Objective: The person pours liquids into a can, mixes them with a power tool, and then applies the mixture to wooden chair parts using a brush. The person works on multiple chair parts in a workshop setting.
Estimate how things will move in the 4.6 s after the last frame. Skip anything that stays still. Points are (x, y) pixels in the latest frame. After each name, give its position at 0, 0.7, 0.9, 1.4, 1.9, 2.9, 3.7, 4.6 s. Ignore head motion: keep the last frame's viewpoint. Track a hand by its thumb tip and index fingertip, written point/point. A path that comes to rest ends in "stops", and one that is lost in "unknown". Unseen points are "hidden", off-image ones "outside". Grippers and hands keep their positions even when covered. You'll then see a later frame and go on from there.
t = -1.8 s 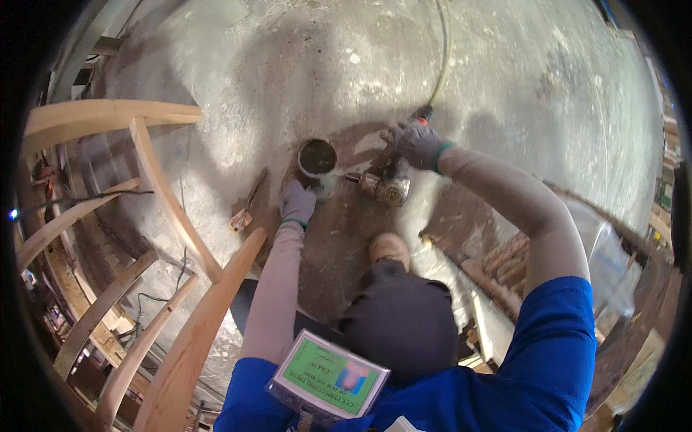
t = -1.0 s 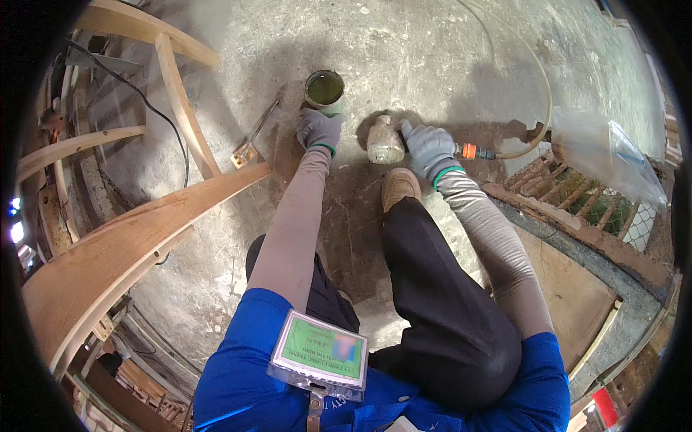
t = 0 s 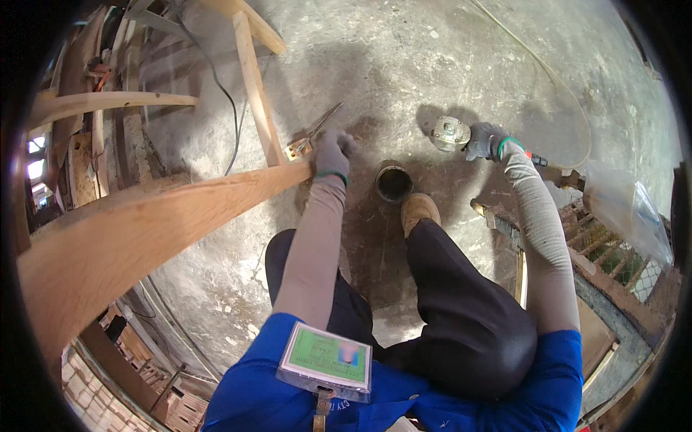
pneumatic power tool with air hose: (451, 134) (444, 161) (451, 156) (450, 154) (442, 164) (479, 208) (446, 263) (422, 253)
metal mixing rod: (321, 122) (341, 155) (362, 155) (357, 128) (352, 164) (386, 195) (398, 195) (399, 198)
small wooden block: (299, 148) (331, 129) (345, 122) (335, 111) (324, 112) stops
left hand: (339, 127)/(345, 135) (346, 146)/(352, 150) (367, 165)/(377, 170) (366, 123)/(375, 130) (354, 177)/(367, 175) (370, 203)/(374, 197) (397, 194)/(410, 197) (397, 209)/(419, 216)
right hand: (472, 156)/(472, 147) (465, 160)/(464, 153) (470, 160)/(469, 152) (471, 160)/(468, 152) (466, 168)/(463, 157) (482, 217)/(490, 188) (472, 261)/(467, 235) (453, 251)/(457, 239)

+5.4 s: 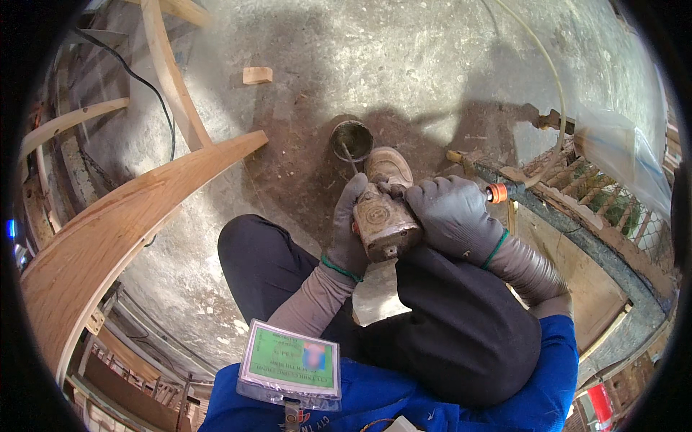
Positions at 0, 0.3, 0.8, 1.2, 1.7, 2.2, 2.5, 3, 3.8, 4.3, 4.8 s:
pneumatic power tool with air hose: (386, 222) (394, 227) (404, 226) (392, 214) (393, 231) (394, 231) (391, 221) (403, 226) (389, 210) (387, 223) (392, 218)
metal mixing rod: (353, 163) (357, 168) (369, 164) (360, 149) (357, 172) (355, 171) (355, 157) (369, 166) (359, 151) (354, 164) (364, 154)
left hand: (355, 176)/(385, 182) (362, 185)/(392, 188) (376, 180)/(404, 184) (365, 166)/(388, 170) (367, 188)/(395, 190) (369, 188)/(393, 191) (366, 174)/(388, 175) (379, 179)/(404, 180) (366, 166)/(388, 171) (363, 175)/(385, 175) (365, 172)/(393, 173)
right hand: (421, 213)/(426, 200) (424, 212)/(428, 203) (435, 213)/(440, 205) (427, 205)/(431, 194) (423, 219)/(428, 209) (425, 217)/(429, 206) (422, 206)/(428, 199) (435, 215)/(440, 206) (421, 212)/(428, 196) stops

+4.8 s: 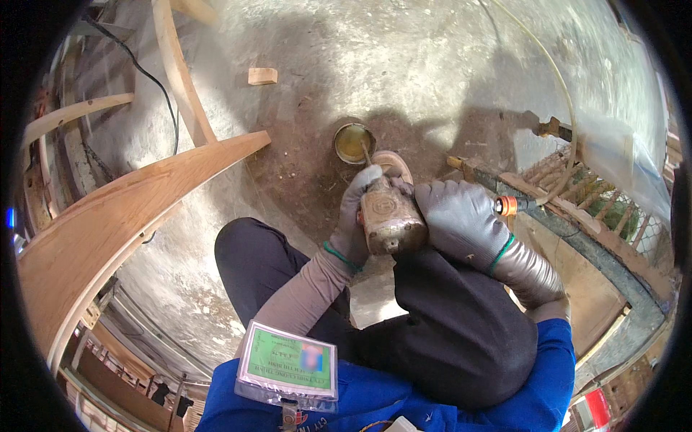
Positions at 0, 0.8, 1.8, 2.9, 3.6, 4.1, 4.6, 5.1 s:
pneumatic power tool with air hose: (393, 219) (384, 227) (388, 219) (398, 223) (392, 235) (402, 236) (398, 227) (384, 227)
metal mixing rod: (367, 156) (355, 167) (360, 156) (370, 161) (361, 173) (368, 173) (370, 164) (355, 163)
left hand: (367, 174)/(394, 176) (361, 184)/(389, 179) (363, 173)/(389, 173) (373, 177)/(400, 177) (366, 192)/(394, 189) (378, 196)/(405, 187) (378, 179)/(399, 179) (361, 179)/(387, 178)

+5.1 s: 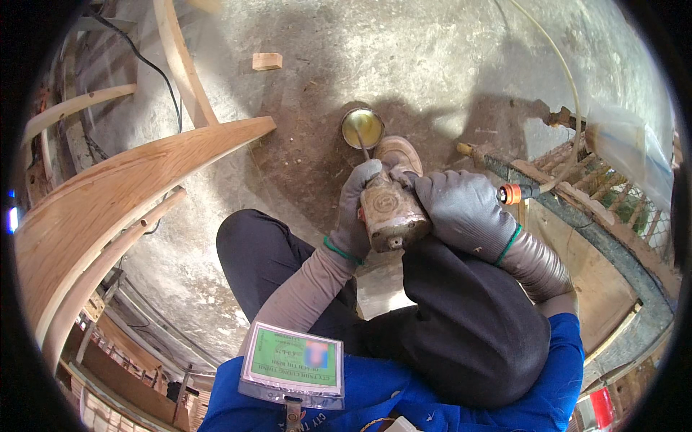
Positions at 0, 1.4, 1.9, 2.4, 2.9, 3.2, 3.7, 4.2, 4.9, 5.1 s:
pneumatic power tool with air hose: (393, 214) (397, 218) (402, 211) (397, 210) (391, 220) (398, 212) (398, 215) (398, 217) (407, 222) (411, 221)
metal mixing rod: (362, 148) (365, 155) (378, 144) (372, 140) (361, 154) (369, 144) (371, 148) (371, 152) (374, 155) (378, 155)
left hand: (369, 164)/(395, 164) (373, 174)/(397, 174) (381, 163)/(407, 166) (370, 161)/(401, 157) (364, 175)/(391, 171) (376, 164)/(400, 167) (373, 166)/(400, 167) (373, 167)/(398, 168) (383, 175)/(409, 175) (389, 171)/(413, 180)
right hand: (429, 204)/(435, 193) (432, 204)/(435, 194) (437, 197)/(440, 187) (431, 200)/(434, 185) (427, 204)/(432, 198) (431, 199)/(437, 193) (432, 201)/(435, 192) (431, 201)/(435, 193) (440, 209)/(443, 198) (444, 207)/(448, 197)

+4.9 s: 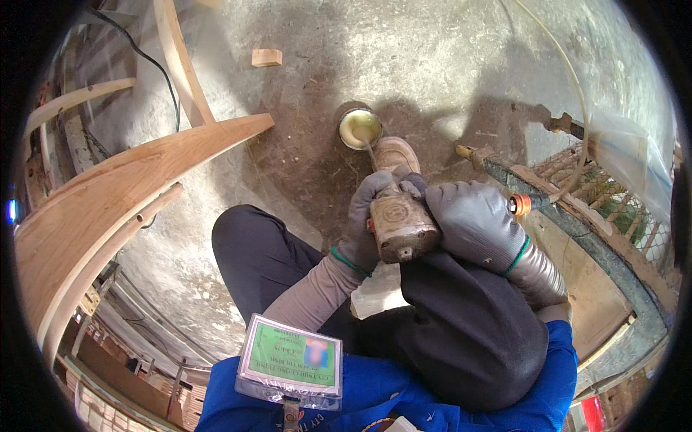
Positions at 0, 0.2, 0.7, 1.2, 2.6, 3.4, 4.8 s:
pneumatic power tool with air hose: (403, 225) (407, 224) (394, 210) (403, 227) (402, 225) (399, 216) (392, 211)
metal mixing rod: (372, 157) (376, 156) (365, 141) (369, 158) (370, 157) (371, 151) (367, 143)
left hand: (381, 177)/(407, 178) (386, 173)/(411, 182) (369, 159)/(396, 162) (381, 180)/(408, 183) (379, 178)/(406, 181) (376, 167)/(401, 172) (370, 161)/(397, 158)
right hand: (437, 213)/(441, 202) (442, 211)/(445, 201) (431, 204)/(436, 190) (435, 224)/(443, 204) (436, 211)/(439, 201) (433, 203)/(437, 194) (430, 204)/(427, 184)

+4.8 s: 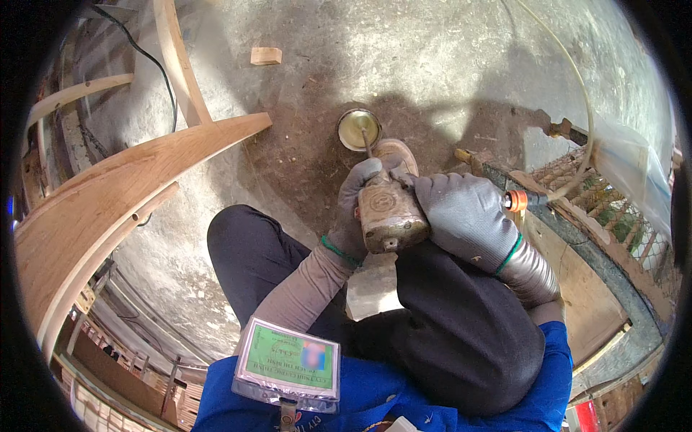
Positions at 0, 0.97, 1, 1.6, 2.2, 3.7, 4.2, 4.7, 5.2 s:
pneumatic power tool with air hose: (390, 214) (388, 220) (386, 219) (399, 218) (397, 226) (401, 227) (418, 222) (414, 206) (412, 153)
metal mixing rod: (367, 145) (359, 153) (359, 152) (373, 148) (367, 154) (360, 148) (365, 139) (345, 113) (288, 47)
left hand: (369, 163)/(397, 161) (368, 167)/(392, 168) (367, 167)/(391, 168) (377, 169)/(406, 168) (374, 169)/(395, 180) (364, 157)/(380, 158) (372, 157)/(395, 158) (379, 152)/(386, 145) (306, 55)/(321, 58)
right hand: (428, 207)/(426, 188) (428, 210)/(431, 197) (427, 208)/(428, 197) (435, 206)/(439, 198) (431, 216)/(436, 205) (439, 222)/(441, 206) (455, 221)/(455, 197) (447, 198)/(445, 174) (435, 167)/(444, 132)

